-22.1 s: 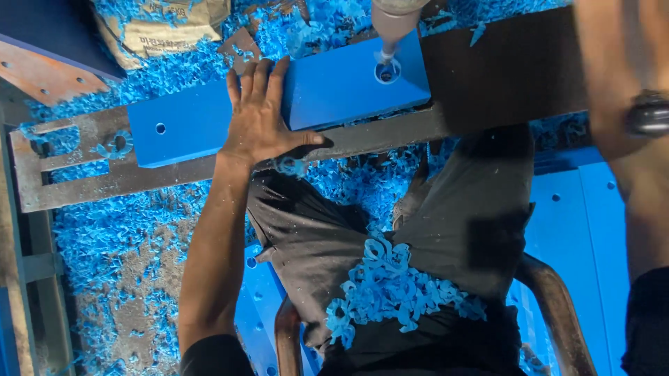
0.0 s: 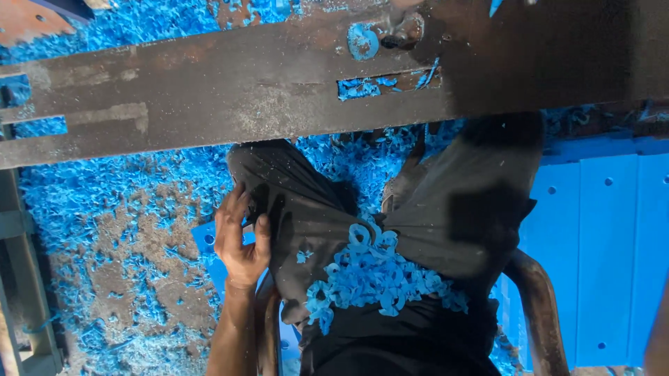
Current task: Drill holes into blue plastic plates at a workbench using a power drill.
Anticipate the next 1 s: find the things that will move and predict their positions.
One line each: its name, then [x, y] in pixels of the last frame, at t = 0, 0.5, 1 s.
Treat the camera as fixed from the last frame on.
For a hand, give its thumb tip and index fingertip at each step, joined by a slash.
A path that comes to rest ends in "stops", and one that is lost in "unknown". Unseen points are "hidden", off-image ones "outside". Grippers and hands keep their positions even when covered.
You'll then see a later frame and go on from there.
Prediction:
blue plastic plate: [554, 256] [554, 256] [548, 286]
left hand: [263, 213]/[243, 192] [297, 225]/[294, 210] [319, 246]/[314, 224]

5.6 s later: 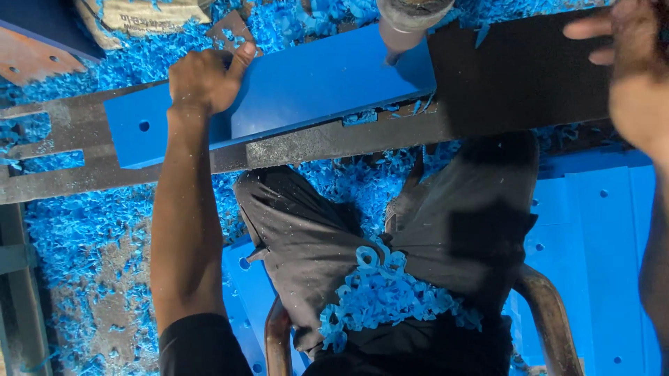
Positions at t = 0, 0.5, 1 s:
left hand: [252, 49]/[230, 73] [240, 42]/[228, 73] [235, 40]/[225, 73]
right hand: [610, 37]/[578, 37] outside/[558, 17] outside/[546, 13]

